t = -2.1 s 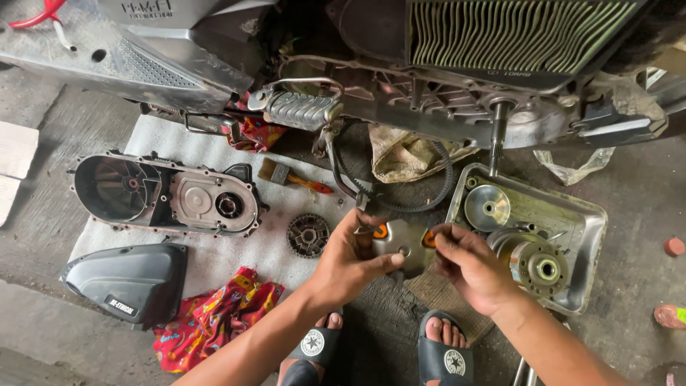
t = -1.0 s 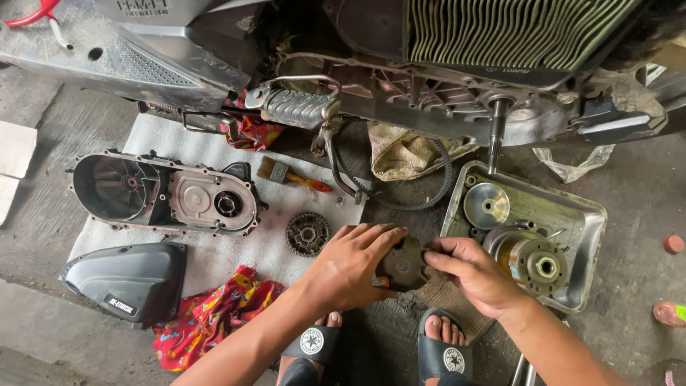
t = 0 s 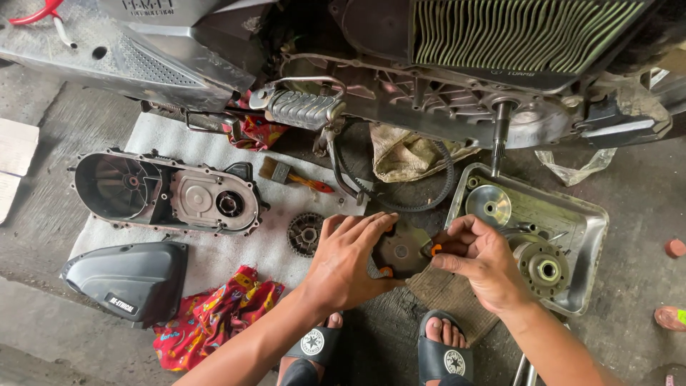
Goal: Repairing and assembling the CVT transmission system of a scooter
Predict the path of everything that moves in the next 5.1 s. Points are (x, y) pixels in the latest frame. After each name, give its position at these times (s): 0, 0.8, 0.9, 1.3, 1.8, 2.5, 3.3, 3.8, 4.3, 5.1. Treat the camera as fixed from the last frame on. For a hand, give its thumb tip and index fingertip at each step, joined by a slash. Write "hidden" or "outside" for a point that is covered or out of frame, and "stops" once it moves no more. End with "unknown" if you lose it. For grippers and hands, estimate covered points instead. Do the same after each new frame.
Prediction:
metal ramp plate with orange sliders: (401, 251) (408, 257) (404, 257) (340, 193) (326, 229) (314, 233) (313, 232) (312, 231) (314, 232) (317, 240)
left hand: (398, 288)/(395, 214) (407, 291)/(401, 218) (395, 295)/(393, 220) (352, 223)/(315, 157) (310, 255)/(315, 215) (293, 240)/(293, 226) (296, 240)/(294, 225) (301, 244)/(292, 226) (302, 239)/(291, 228) (310, 245)/(293, 234)
right hand: (430, 261)/(450, 234) (437, 267)/(429, 237) (433, 264)/(423, 236) (374, 233)/(358, 167) (329, 253)/(338, 210) (322, 254)/(325, 219) (321, 251)/(320, 214) (325, 240)/(331, 223) (320, 234)/(338, 231) (321, 242)/(333, 224)

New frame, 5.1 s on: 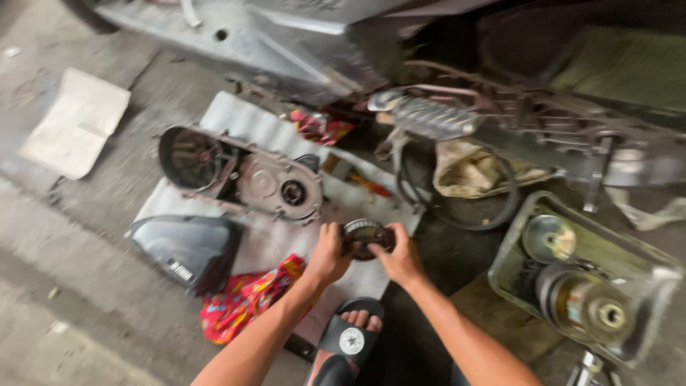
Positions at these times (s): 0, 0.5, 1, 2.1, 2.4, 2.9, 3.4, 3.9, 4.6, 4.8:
metal ramp plate with orange sliders: (366, 243) (397, 232) hidden hidden hidden hidden hidden hidden hidden hidden
finned variator pulley: (366, 236) (400, 224) (513, 299) (463, 288) (467, 282) (469, 268) (470, 272) (469, 273) (481, 277) (480, 276)
steel bushing sleeve: (588, 271) (588, 271) (588, 271) (595, 272) (577, 287) (489, 284) (489, 285) (478, 286) (487, 295) (487, 295)
left hand: (358, 247)/(342, 233) (390, 237)/(377, 222) (484, 289)/(482, 277) (449, 294)/(447, 274) (452, 289)/(450, 266) (455, 281)/(446, 256) (456, 287)/(446, 262) (451, 292)/(445, 261) (463, 301)/(460, 270) (466, 301)/(456, 265)
right hand: (370, 247)/(384, 230) (411, 245)/(419, 218) (531, 316)/(536, 317) (599, 273)/(605, 274) (588, 290)/(588, 286) (500, 299)/(505, 287) (497, 302)/(493, 284) (478, 303)/(487, 294) (480, 303)/(501, 300) (484, 305)/(493, 292)

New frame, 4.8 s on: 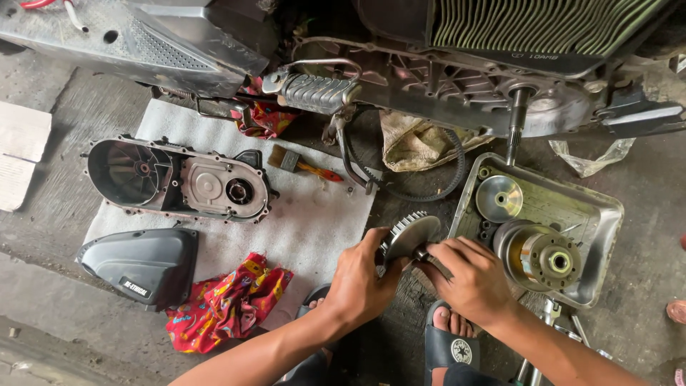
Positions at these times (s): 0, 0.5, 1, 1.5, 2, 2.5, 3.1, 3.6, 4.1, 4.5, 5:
finned variator pulley: (411, 238) (404, 229) (412, 233) (414, 233) (418, 235) (420, 237) (416, 235) (414, 236) (414, 235) (379, 161) hidden
steel bushing sleeve: (421, 255) (469, 233) (457, 241) (471, 251) (466, 247) (447, 247) (429, 245) (425, 247) (420, 243) (382, 178) hidden
left hand: (400, 264)/(388, 232) (393, 248)/(384, 222) (399, 252)/(387, 225) (401, 251)/(389, 226) (405, 255)/(392, 226) (407, 258)/(396, 225) (404, 256)/(394, 229) (402, 256)/(394, 228) (397, 253)/(394, 223) (364, 181)/(361, 147) (334, 119)/(337, 119)
right hand: (422, 265)/(427, 252) (477, 253)/(479, 222) (466, 258)/(454, 223) (463, 262)/(466, 238) (459, 255)/(467, 236) (443, 257)/(447, 238) (431, 264)/(431, 234) (432, 259)/(428, 237) (445, 237)/(434, 196) (397, 176)/(385, 159) (352, 106)/(363, 91)

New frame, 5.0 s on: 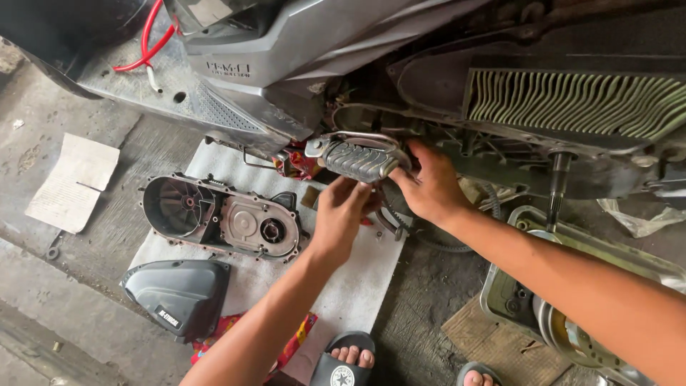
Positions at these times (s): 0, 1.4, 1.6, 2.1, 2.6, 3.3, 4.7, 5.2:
black drive belt with yellow label: (445, 212) (445, 212) (445, 212) (445, 212) (445, 212) (445, 212) (357, 283) (500, 303)
left hand: (366, 182)/(368, 180) (363, 110)/(377, 115) (364, 111)/(382, 117) (384, 168)/(415, 174) (464, 368)/(479, 313) (379, 255)/(376, 253) (293, 277)/(292, 259) (397, 284)/(389, 262)
right hand: (384, 170)/(395, 156) (402, 167)/(405, 148) (405, 157)/(403, 135) (392, 209)/(393, 177) (466, 290)/(414, 295) (475, 256)/(475, 255) (420, 282)/(415, 268) (580, 349)/(570, 334)

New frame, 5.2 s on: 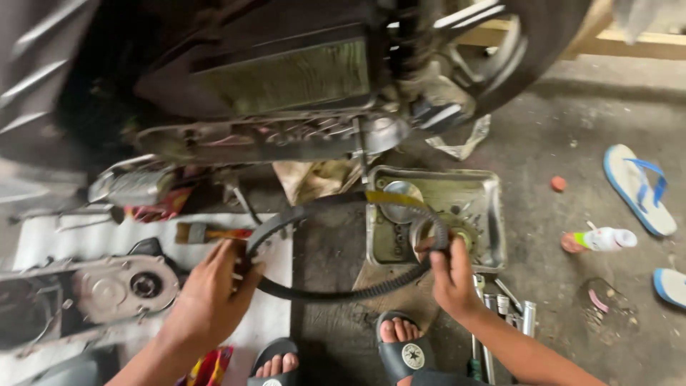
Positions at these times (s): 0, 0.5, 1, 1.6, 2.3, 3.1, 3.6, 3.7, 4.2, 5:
black drive belt with yellow label: (345, 247) (436, 236) (419, 237) (413, 237) (405, 240) (378, 238) (322, 226) (314, 218) (312, 182) (298, 150)
clutch and driven pulley assembly: (445, 241) (445, 241) (445, 241) (445, 241) (451, 233) (442, 234) (387, 233) (373, 230) (364, 202) (352, 161)
left hand: (263, 273)/(248, 256) (390, 248)/(372, 245) (375, 254)/(357, 251) (363, 252)/(351, 252) (352, 254)/(341, 255) (315, 250)/(303, 240) (218, 255)/(213, 234) (204, 248)/(199, 231) (207, 198)/(196, 182) (200, 160)/(197, 166)
right hand: (434, 251)/(426, 242) (498, 234)/(503, 216) (483, 216)/(478, 216) (476, 231)/(468, 215) (451, 232)/(461, 216) (448, 250)/(455, 222) (393, 263)/(425, 192) (382, 259)/(413, 184) (385, 223)/(422, 159) (374, 188)/(401, 121)

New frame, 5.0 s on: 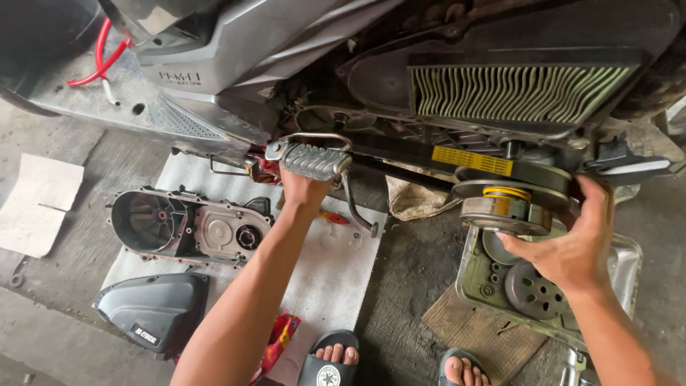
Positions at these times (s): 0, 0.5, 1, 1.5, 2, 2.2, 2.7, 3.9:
black drive belt with yellow label: (434, 164) (445, 162) (443, 160) (439, 166) (434, 162) (433, 164) (437, 158) (439, 139)
clutch and driven pulley assembly: (509, 199) (520, 200) (519, 200) (515, 205) (512, 201) (512, 202) (513, 197) (515, 170)
left hand: (341, 145)/(334, 148) (337, 136)/(334, 150) (337, 151)/(334, 174) (422, 231)/(415, 208) (493, 229)/(479, 167) (492, 231)/(482, 168) (493, 227)/(486, 166) (396, 157)/(386, 168)
right hand: (505, 230)/(573, 174) (514, 232)/(571, 175) (515, 237)/(577, 170) (513, 236)/(579, 175) (533, 233)/(566, 207) (533, 233)/(564, 209) (533, 226)/(566, 199) (557, 218)/(593, 203)

